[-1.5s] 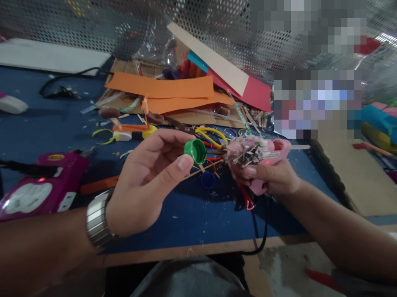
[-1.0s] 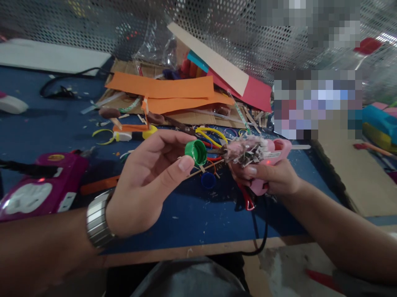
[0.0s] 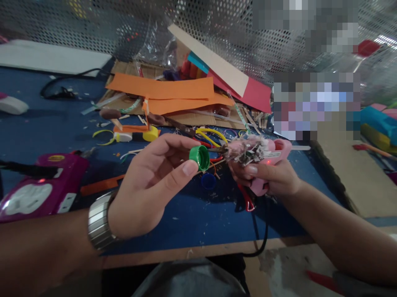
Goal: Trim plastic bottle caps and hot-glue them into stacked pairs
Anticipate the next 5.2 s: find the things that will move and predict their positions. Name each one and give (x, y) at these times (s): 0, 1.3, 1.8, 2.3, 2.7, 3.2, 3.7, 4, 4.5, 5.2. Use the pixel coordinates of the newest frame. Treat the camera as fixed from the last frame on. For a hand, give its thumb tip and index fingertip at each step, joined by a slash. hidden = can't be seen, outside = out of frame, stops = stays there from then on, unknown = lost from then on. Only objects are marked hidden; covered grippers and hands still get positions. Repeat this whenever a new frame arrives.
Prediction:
green bottle cap: (200, 158) (202, 161) (203, 162) (204, 164) (204, 165) (204, 164) (202, 162) (202, 162) (202, 160) (200, 158)
left hand: (202, 160)/(202, 146) (205, 164)/(204, 154) (208, 165)/(206, 155) (209, 165)/(207, 156) (210, 165)/(206, 157) (208, 165)/(203, 158) (209, 164)/(203, 156) (209, 164)/(203, 156) (208, 162)/(203, 154) (205, 160)/(200, 150)
right hand: (244, 169)/(229, 154) (243, 170)/(228, 155) (243, 171)/(228, 157) (246, 173)/(229, 157) (245, 176)/(229, 159) (246, 178)/(229, 164) (248, 180)/(227, 166) (247, 183)/(229, 166) (246, 184)/(231, 166) (247, 184)/(230, 172)

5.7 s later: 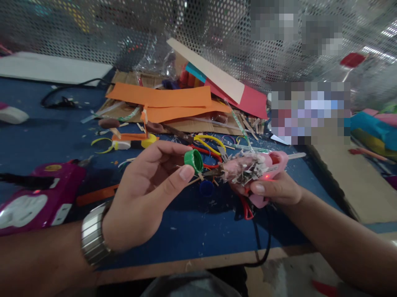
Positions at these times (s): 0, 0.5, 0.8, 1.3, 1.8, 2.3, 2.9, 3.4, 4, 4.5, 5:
green bottle cap: (194, 160) (192, 157) (192, 155) (190, 153) (195, 159) (198, 161) (198, 162) (197, 163) (196, 161) (197, 162) (202, 169)
blue bottle cap: (207, 188) (207, 188) (207, 188) (207, 188) (207, 188) (207, 188) (207, 188) (207, 188) (226, 195) (244, 200) (234, 187)
pink hot glue gun: (259, 168) (257, 167) (257, 164) (265, 154) (293, 167) (305, 176) (303, 174) (302, 174) (303, 177) stops
left hand: (196, 163)/(191, 154) (195, 163)/(189, 148) (190, 161)/(188, 146) (187, 157)/(187, 145) (199, 165)/(194, 151) (201, 166)/(195, 153) (202, 167)/(195, 154) (204, 167)/(195, 155) (196, 158)/(194, 152) (199, 161)/(196, 156) (207, 170)/(199, 161)
right hand: (253, 192)/(226, 175) (250, 184)/(224, 165) (249, 181)/(228, 167) (267, 172)/(250, 168) (297, 174)/(284, 167) (308, 190)/(298, 171) (303, 190)/(301, 164) (308, 181)/(308, 173) (205, 201)/(197, 182) (238, 214)/(220, 196) unknown

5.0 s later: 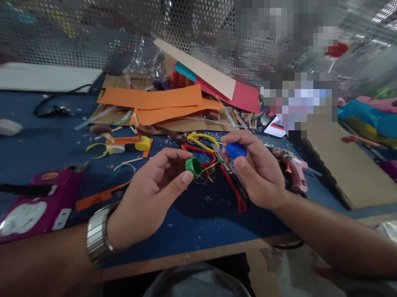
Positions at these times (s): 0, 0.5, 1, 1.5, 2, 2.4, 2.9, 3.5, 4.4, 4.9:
green bottle cap: (194, 167) (198, 172) (202, 178) (204, 180) (204, 180) (205, 181) (204, 181) (204, 181) (203, 180) (202, 177)
blue bottle cap: (223, 183) (216, 174) (212, 178) (212, 180) (212, 181) (213, 181) (213, 181) (212, 181) (211, 179) (210, 178)
left hand: (197, 169)/(191, 160) (202, 174)/(197, 164) (207, 184)/(202, 169) (209, 188)/(204, 170) (211, 190)/(205, 171) (212, 190)/(205, 172) (212, 195)/(205, 173) (213, 194)/(205, 176) (206, 187)/(205, 172) (205, 185)/(203, 168)

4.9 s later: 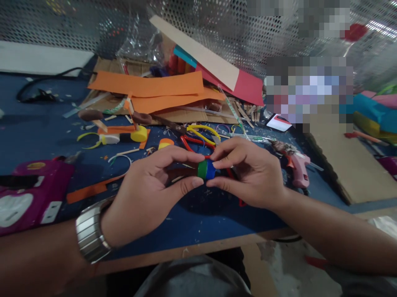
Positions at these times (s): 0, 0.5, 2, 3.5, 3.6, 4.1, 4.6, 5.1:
green bottle cap: (202, 170) (194, 172) (208, 169) (197, 181) (197, 181) (203, 175) (205, 176) (204, 180)
blue bottle cap: (211, 170) (202, 175) (209, 180) (204, 190) (204, 190) (210, 182) (214, 179) (213, 184)
left hand: (205, 178)/(204, 160) (210, 187)/(201, 161) (208, 181)/(202, 160) (208, 183)/(205, 165) (210, 185)/(206, 166) (213, 185)/(205, 160) (216, 192)/(206, 165) (217, 201)/(206, 171)
right hand: (203, 186)/(215, 173) (208, 183)/(206, 179) (211, 180)/(207, 168) (203, 192)/(191, 178) (203, 191)/(191, 179) (201, 199)/(205, 171) (206, 188)/(205, 169) (205, 193)/(202, 175)

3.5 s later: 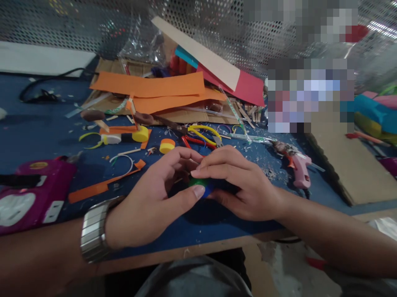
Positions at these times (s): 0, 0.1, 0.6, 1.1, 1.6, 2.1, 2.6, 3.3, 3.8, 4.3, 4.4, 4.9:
green bottle cap: (198, 181) (198, 182) (204, 175) (206, 176) (205, 180) (203, 171) (202, 173) (197, 174) (200, 163) (212, 195) (214, 202) (202, 186)
blue bottle cap: (205, 191) (206, 191) (211, 182) (215, 179) (214, 184) (211, 173) (211, 175) (204, 177) (200, 173) (212, 208) (214, 213) (196, 174)
left hand: (209, 184)/(206, 165) (211, 186)/(207, 167) (215, 185)/(207, 160) (218, 193)/(207, 166) (218, 201)/(207, 171) (215, 190)/(201, 164) (217, 193)/(197, 173) (215, 198)/(202, 165) (205, 180)/(198, 161) (215, 208)/(222, 197) (215, 217)/(225, 205) (204, 179)/(199, 165)
right hand: (204, 192)/(192, 178) (205, 192)/(192, 179) (203, 199)/(206, 172) (207, 188)/(206, 169) (206, 193)/(203, 175) (209, 190)/(208, 165) (207, 190)/(203, 167) (204, 191)/(202, 169) (208, 173)/(199, 167) (223, 160)/(217, 166) (218, 167)/(215, 170) (214, 176)/(224, 183)

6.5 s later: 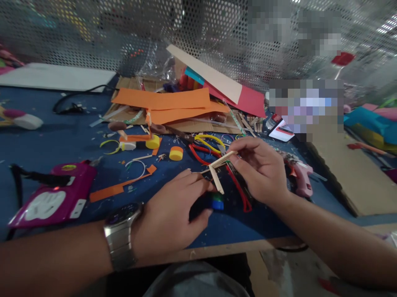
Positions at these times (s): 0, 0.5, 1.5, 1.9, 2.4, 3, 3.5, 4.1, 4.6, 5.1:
green bottle cap: (218, 196) (212, 180) hidden hidden hidden hidden hidden hidden hidden hidden
blue bottle cap: (218, 205) (211, 189) (209, 194) (208, 193) (207, 193) (207, 195) (208, 196) (205, 196) (201, 193) (200, 190)
L-shaped wooden stick piece: (211, 167) (220, 182) (221, 197) (220, 198) (219, 197) (219, 199) (219, 201) (218, 204) (210, 188) (214, 187)
left hand: (208, 206)/(215, 199) (210, 190)/(211, 180) (216, 195)/(221, 188) (221, 198)/(221, 191) (222, 201)/(218, 192) (221, 205)/(218, 194) (223, 210)/(221, 196) (224, 205)/(222, 199) (225, 187)/(211, 186) (229, 188)/(213, 181)
right hand: (231, 156)/(229, 152) (234, 161)/(229, 159) (225, 173)/(220, 173) (222, 176)/(216, 174) (221, 173)/(216, 172) (220, 173)/(214, 174) (218, 175)/(212, 176) (216, 181)/(210, 182) (227, 193)/(219, 170) (211, 192)/(218, 187)

